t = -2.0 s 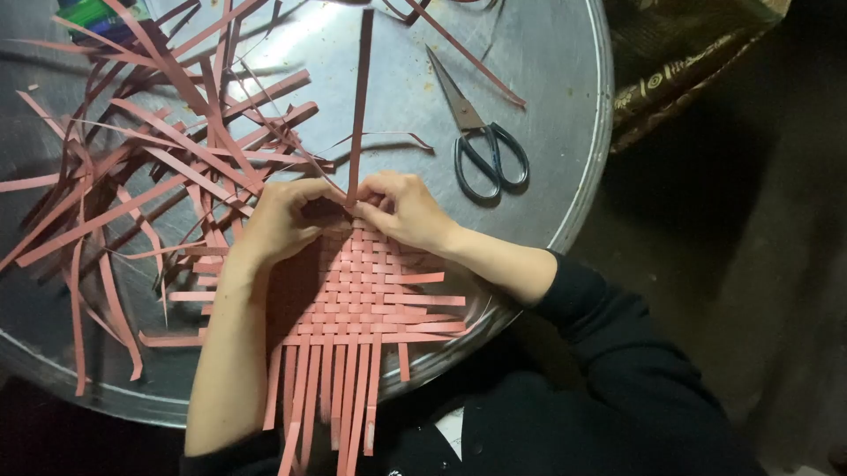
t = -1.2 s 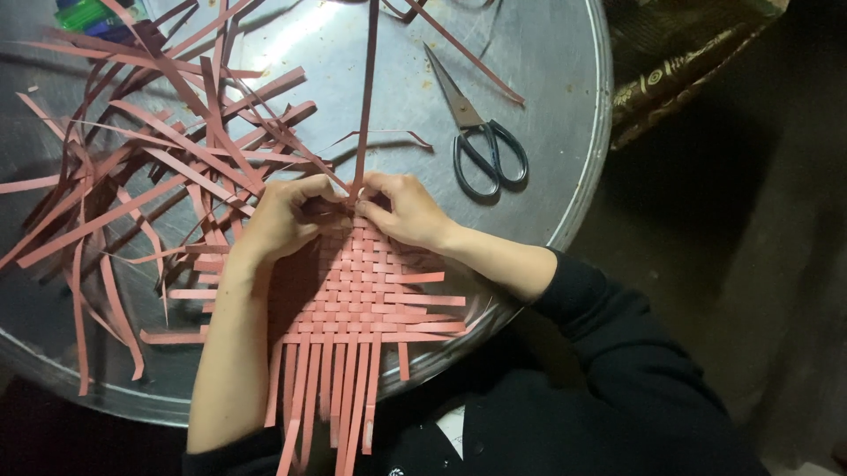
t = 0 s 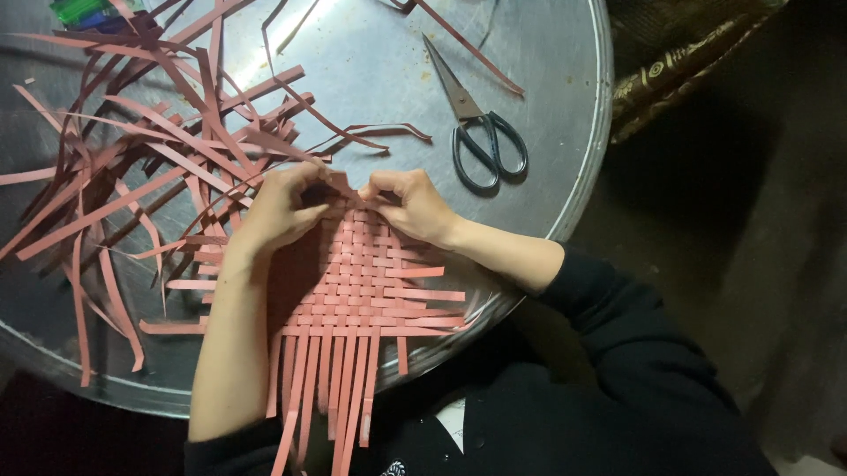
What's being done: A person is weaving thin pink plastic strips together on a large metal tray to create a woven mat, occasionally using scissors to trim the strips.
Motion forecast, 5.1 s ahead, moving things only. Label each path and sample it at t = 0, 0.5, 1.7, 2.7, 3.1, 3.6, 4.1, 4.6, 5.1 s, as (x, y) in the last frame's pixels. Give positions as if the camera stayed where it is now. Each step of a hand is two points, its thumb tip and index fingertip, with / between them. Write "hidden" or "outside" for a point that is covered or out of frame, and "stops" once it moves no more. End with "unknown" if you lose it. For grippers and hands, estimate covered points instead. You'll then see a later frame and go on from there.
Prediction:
black-handled scissors: (475, 124) (475, 124) (483, 121) (410, 295) (402, 295) stops
long pink plastic strip: (283, 148) (253, 263) (264, 226) (247, 224) (239, 219) (221, 198) (214, 195) (218, 193) (218, 186)
left hand: (336, 210)/(339, 187) (353, 207)/(352, 188) (333, 192)/(355, 184) (336, 178)/(330, 188) (335, 176)/(324, 190) (334, 176)/(321, 191) (332, 181)/(320, 197) (330, 186)/(322, 200) (331, 190)/(327, 205)
right hand: (363, 199)/(365, 202) (362, 200)/(354, 200) (507, 169)/(508, 148) (408, 281)/(407, 339) (404, 282)/(399, 338) (400, 286)/(399, 334) (404, 278)/(400, 332) (403, 283)/(402, 335) (396, 295)/(409, 338)

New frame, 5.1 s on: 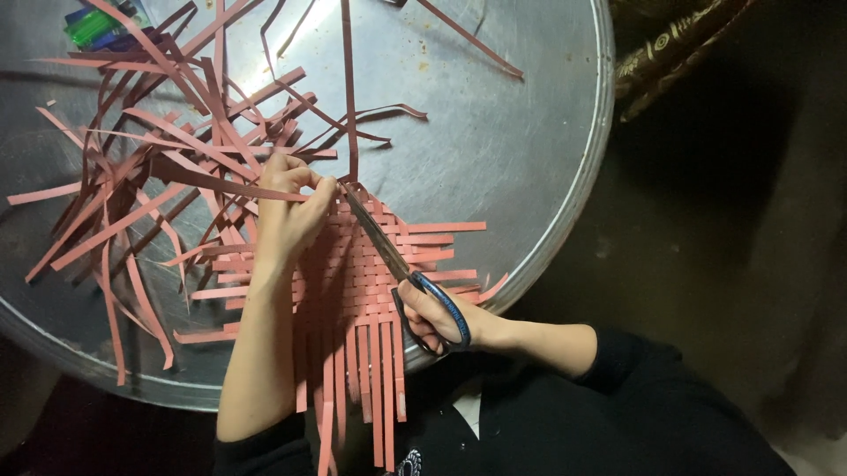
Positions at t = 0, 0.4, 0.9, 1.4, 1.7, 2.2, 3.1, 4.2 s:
black-handled scissors: (402, 276) (404, 276) (402, 280) (400, 281) (402, 281) (455, 228) (471, 127) (471, 127)
long pink plastic strip: (225, 185) (208, 200) (177, 197) (174, 191) (172, 188) hidden hidden hidden
left hand: (332, 182)/(330, 197) (327, 186)/(320, 195) (311, 183)/(307, 192) (317, 188)/(307, 197) (318, 193)/(309, 198) (321, 200)/(314, 163) (337, 192)/(339, 170) (332, 197)/(342, 172)
right hand: (402, 281)/(417, 322) (406, 279)/(424, 323) (411, 276)/(416, 328) (412, 275)/(416, 328) (410, 276)/(419, 328) (433, 235)/(445, 267) (356, 181)/(349, 167) (361, 188)/(353, 186)

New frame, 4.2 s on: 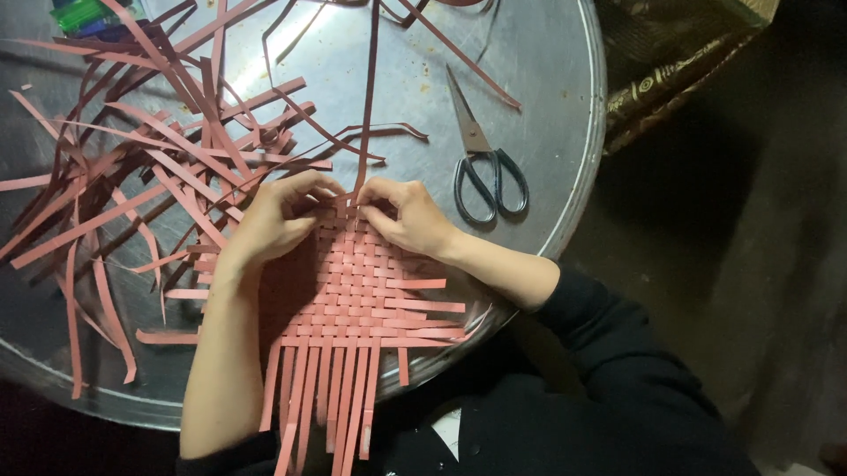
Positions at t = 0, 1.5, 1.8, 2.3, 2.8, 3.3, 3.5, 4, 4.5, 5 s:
pink woven mat: (337, 292) (336, 301) (335, 302) (323, 307) (326, 308) (330, 307) stops
left hand: (331, 214)/(345, 191) (327, 239)/(327, 222) (328, 237)/(327, 220) (308, 242)/(313, 197) (319, 241)/(329, 210) (329, 227)/(330, 211) (330, 226)/(331, 206) (319, 228)/(328, 223) (310, 228)/(328, 222) (312, 227)/(331, 218)
right hand: (362, 208)/(354, 205) (354, 223)/(347, 218) (345, 224)/(333, 213) (329, 222)/(331, 217) (330, 228)/(328, 221) (329, 228)/(336, 191) (328, 230)/(333, 203) (331, 224)/(337, 207) (337, 216)/(337, 209) (354, 217)/(342, 214)

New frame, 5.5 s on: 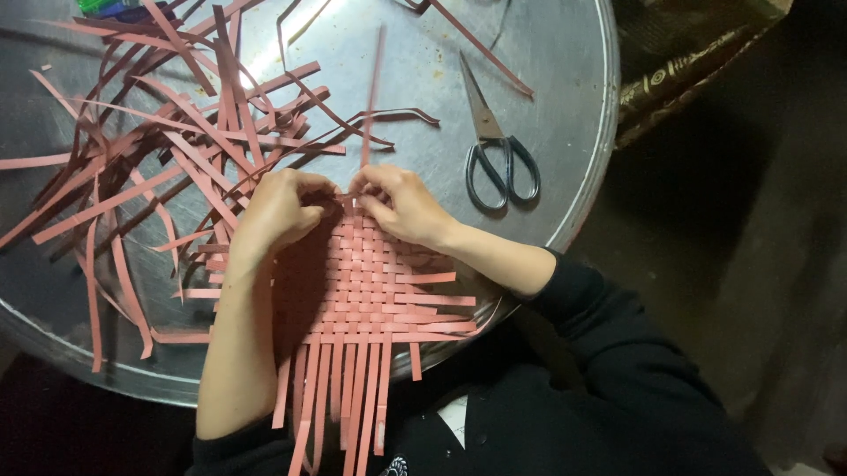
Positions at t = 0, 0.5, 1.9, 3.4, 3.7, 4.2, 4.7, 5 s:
left hand: (324, 211)/(342, 201) (323, 209)/(340, 200) (326, 213)/(343, 199) (320, 211)/(337, 207) (330, 214)/(338, 205) (319, 205)/(326, 210) (322, 228)/(329, 215) (328, 231)/(339, 211)
right hand: (361, 195)/(352, 191) (348, 198)/(345, 200) (343, 198)/(344, 199) (358, 210)/(352, 207) (345, 225)/(353, 206) stops

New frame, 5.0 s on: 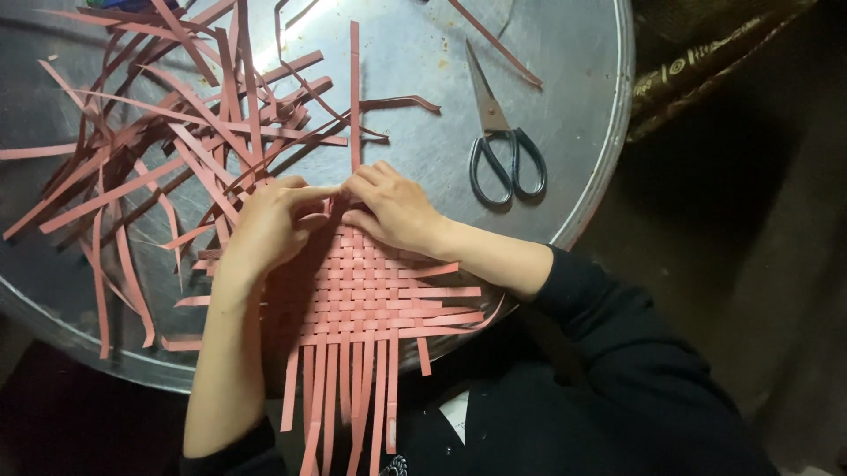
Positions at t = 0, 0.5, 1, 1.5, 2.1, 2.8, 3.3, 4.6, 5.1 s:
left hand: (325, 223)/(336, 203) (337, 204)/(342, 192) (335, 207)/(345, 195) (338, 246)/(349, 209) (362, 223)/(333, 206) (345, 204)/(344, 201) (347, 211)/(352, 205) (351, 208)/(347, 205) (355, 211)/(348, 207)
right hand: (342, 219)/(348, 199) (357, 201)/(350, 187) (361, 214)/(351, 198) (362, 214)/(351, 191) (363, 213)/(354, 196) (357, 209)/(360, 195) (360, 213)/(348, 200) (365, 237)/(370, 235) (364, 229)/(354, 231)

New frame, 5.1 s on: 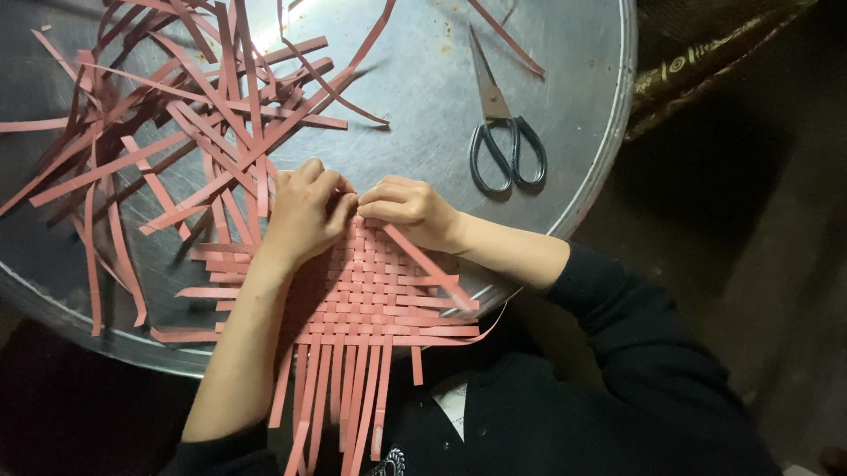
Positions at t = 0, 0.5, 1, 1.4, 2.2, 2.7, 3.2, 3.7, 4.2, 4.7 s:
pink woven mat: (348, 290) (349, 292) (348, 298) (352, 295) (350, 251) (350, 254) stops
left hand: (353, 199)/(346, 194) (354, 204)/(350, 198) (356, 214)/(353, 206) (363, 222)/(354, 206) (354, 183)/(351, 171) (349, 196)/(349, 164) (343, 185)/(345, 163) (335, 178)/(337, 153) (327, 181)/(329, 174) (328, 177)/(321, 179)
right hand: (363, 215)/(353, 217) (365, 206)/(365, 192) (370, 213)/(368, 188) (367, 209)/(368, 190) (354, 162)/(347, 151) (353, 168)/(354, 164) (357, 166)/(359, 164) (358, 166)/(364, 164) stops

